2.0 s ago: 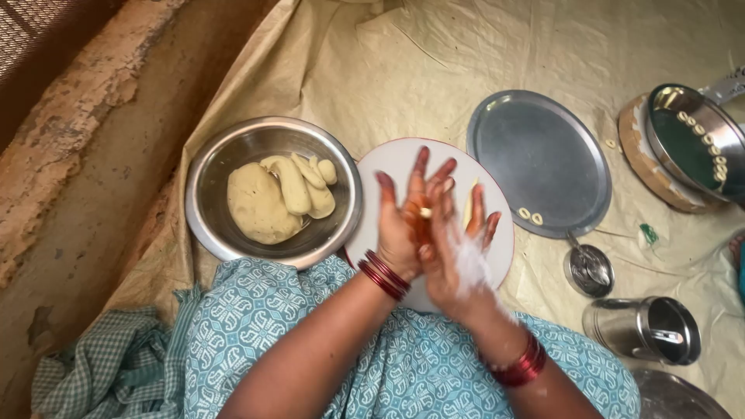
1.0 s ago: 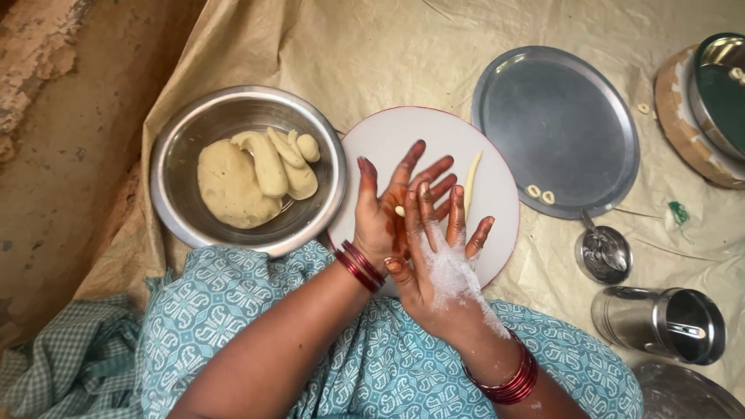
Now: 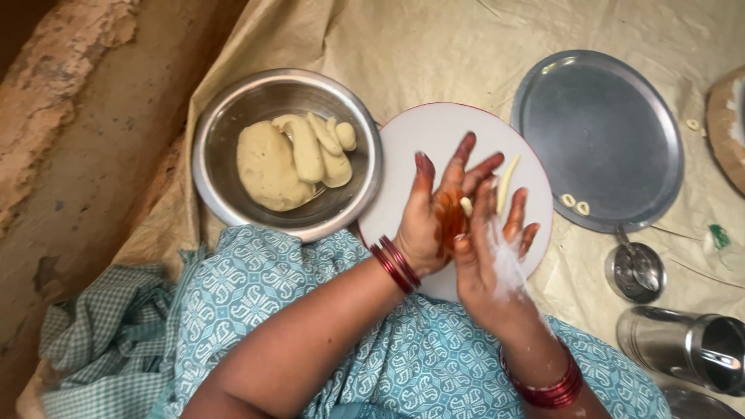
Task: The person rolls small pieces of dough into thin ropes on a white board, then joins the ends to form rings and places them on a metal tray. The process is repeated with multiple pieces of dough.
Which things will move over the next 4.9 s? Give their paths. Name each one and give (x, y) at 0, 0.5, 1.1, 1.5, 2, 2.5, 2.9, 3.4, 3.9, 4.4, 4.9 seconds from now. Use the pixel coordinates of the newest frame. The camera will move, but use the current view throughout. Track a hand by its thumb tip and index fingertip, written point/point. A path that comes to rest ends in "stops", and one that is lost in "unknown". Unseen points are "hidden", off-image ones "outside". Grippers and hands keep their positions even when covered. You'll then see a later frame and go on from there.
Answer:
small dough piece shaped into a ring: (467, 207) (431, 214) (440, 218) (460, 219) (452, 217) (427, 218) (466, 253) (468, 252) (470, 252) (460, 248) (457, 247)
left hand: (412, 155)/(475, 137) (380, 138)/(464, 122) (406, 163)/(466, 155) (417, 160)/(490, 157) (408, 159)/(482, 157) (389, 148)/(466, 139) (431, 177)/(509, 182) (436, 203)/(477, 200) (429, 199)/(461, 199) (431, 198)/(470, 199) (425, 197)/(452, 198)
right hand: (458, 235)/(486, 181) (446, 257)/(485, 188) (418, 258)/(461, 188) (440, 244)/(485, 172) (436, 252)/(480, 177) (408, 275)/(444, 192) (560, 225)/(581, 154) (489, 213)/(519, 154) (505, 199)/(533, 150) (488, 201)/(516, 155) (484, 191)/(514, 152)

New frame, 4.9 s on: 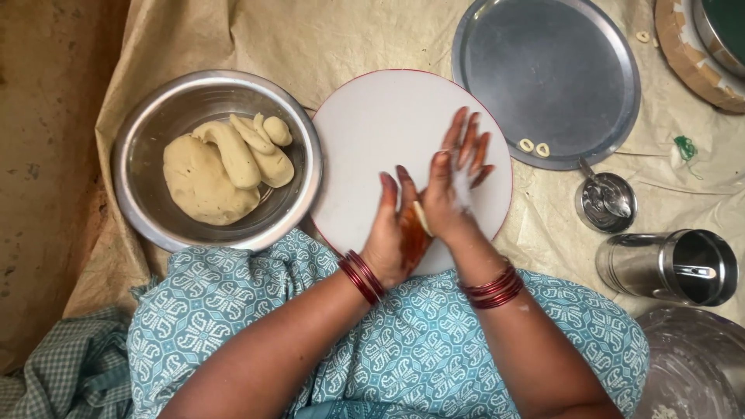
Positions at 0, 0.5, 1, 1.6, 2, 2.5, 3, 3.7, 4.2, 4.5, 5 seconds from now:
small dough piece shaped into a ring: (421, 218) (408, 207) (393, 182) (429, 165) (433, 169) (423, 163) (422, 151) (426, 151) (424, 153) (432, 158) (437, 160)
left hand: (376, 175)/(411, 168) (367, 163)/(431, 158) (331, 140)/(410, 123) (419, 175)/(422, 161) (413, 179)/(430, 162) (419, 167)/(422, 161) (403, 153)/(409, 132) (408, 158)/(410, 128) (399, 147)/(399, 129) (404, 151)/(416, 133) (421, 165)/(431, 149)
right hand: (433, 156)/(458, 107) (418, 162)/(450, 113) (399, 203)/(404, 188) (434, 175)/(437, 164) (446, 174)/(441, 159) (437, 181)/(429, 174) (440, 162)/(436, 147) (444, 163)/(447, 149) (446, 169)/(451, 146) (454, 165)/(460, 150) (453, 166)/(456, 142)

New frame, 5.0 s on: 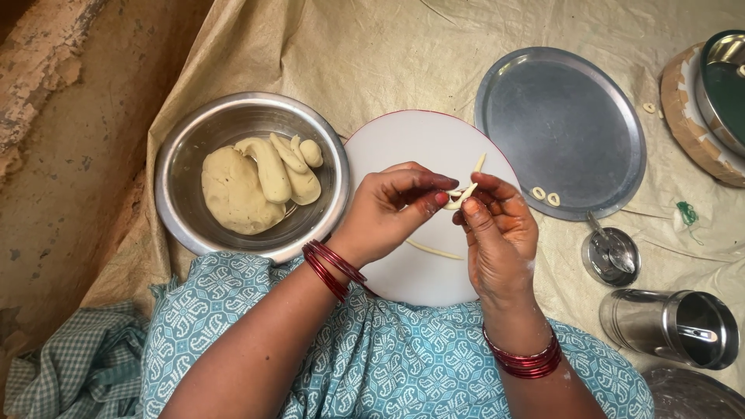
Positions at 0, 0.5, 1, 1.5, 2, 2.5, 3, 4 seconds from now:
left hand: (444, 200)/(455, 187) (438, 209)/(447, 167) (437, 212)/(445, 186) (442, 215)/(453, 189) (438, 207)/(434, 196) (444, 209)/(450, 194) (439, 192)/(449, 176) (436, 193)/(446, 193)
right hand: (473, 205)/(477, 183) (466, 204)/(467, 187) (461, 207)/(455, 194) (460, 205)/(455, 197) (463, 202)/(458, 196) (468, 201)/(467, 187) (460, 206)/(468, 185) (458, 207)/(464, 190)

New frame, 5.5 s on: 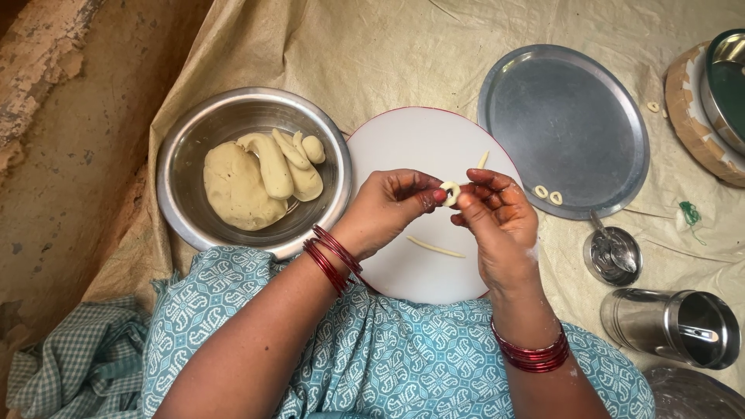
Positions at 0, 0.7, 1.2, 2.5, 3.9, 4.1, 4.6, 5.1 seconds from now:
small dough piece shaped into a ring: (449, 194) (444, 195) (586, 161) (569, 217) (568, 202) stops
left hand: (438, 197)/(445, 192) (435, 198)/(440, 189) (416, 204)/(420, 186) (412, 212)/(413, 200) (411, 233)/(414, 217) (406, 233)/(407, 217) (413, 249)/(417, 232) (417, 242)/(423, 231)
right hand: (467, 197)/(471, 176) (454, 202)/(461, 179) (591, 168)/(609, 148) (577, 228)/(580, 206) (472, 231)/(470, 221) (460, 252)/(458, 235) (433, 260)/(434, 255) (435, 233)/(430, 236)

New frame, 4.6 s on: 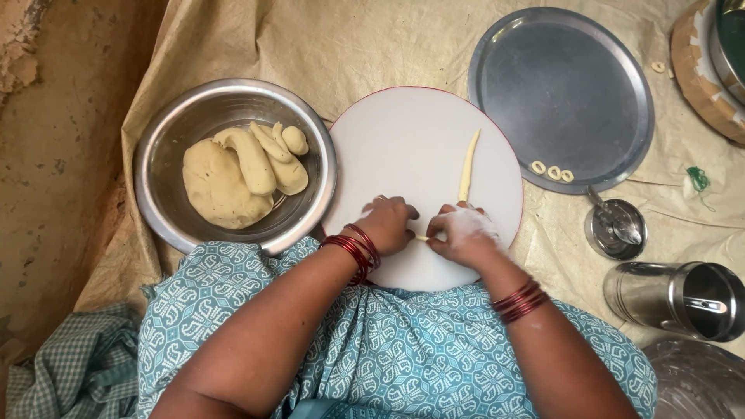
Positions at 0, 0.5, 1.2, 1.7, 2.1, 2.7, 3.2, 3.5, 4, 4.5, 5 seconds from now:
thin dough rope shaped into a ring: (423, 237) (427, 224) (395, 221) (409, 198) (423, 187) (432, 188) (432, 187) (432, 190) stops
left hand: (410, 234)/(413, 216) (413, 226)/(418, 215) (412, 206)/(410, 193) (404, 176)/(406, 167) (408, 166)/(411, 162) (415, 172)/(422, 165) (425, 185)/(431, 178) (425, 190)/(427, 176) (425, 198)/(431, 186) (421, 184)/(425, 177) (421, 199)/(424, 191)
right hand: (432, 244)/(432, 238) (431, 216)/(426, 220) (429, 217)/(427, 214) (418, 208)/(423, 205) (430, 202)/(431, 189) (447, 188)/(449, 176) (445, 187)/(438, 177) (443, 192)/(437, 181) (436, 197)/(444, 167) (435, 197)/(446, 162) (433, 197)/(446, 160)

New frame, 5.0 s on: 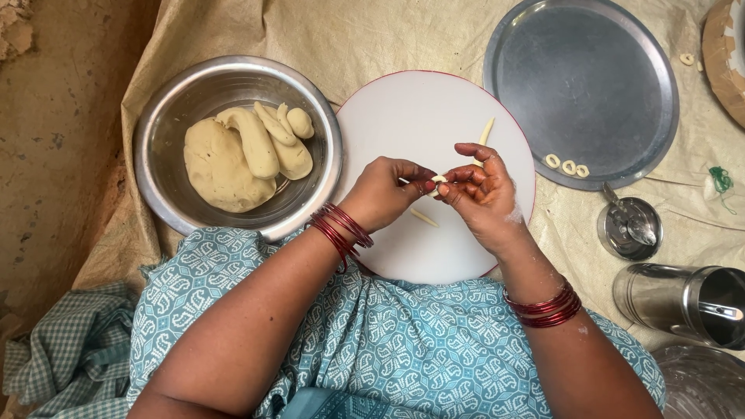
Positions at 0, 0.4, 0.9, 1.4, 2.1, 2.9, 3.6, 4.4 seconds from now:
thin dough rope shaped into a ring: (438, 183) (433, 183) (435, 183) (546, 128) (536, 156) stops
short dough strip: (425, 218) (425, 218) (425, 218) (425, 218) (425, 218) (425, 218) (425, 218) (446, 196)
left hand: (429, 189)/(431, 181) (430, 183)/(429, 184) (430, 186)/(430, 184) (426, 178)/(421, 167) (414, 184)/(409, 173) (421, 180)/(414, 169) (422, 176)/(416, 167) (424, 168)/(432, 168)
right hand: (441, 188)/(456, 150) (442, 187)/(454, 150) (442, 186)/(455, 148) (551, 133)/(575, 101) (539, 162)/(554, 136) (562, 155)/(574, 132) (548, 152)/(563, 119) (456, 196)/(461, 171)

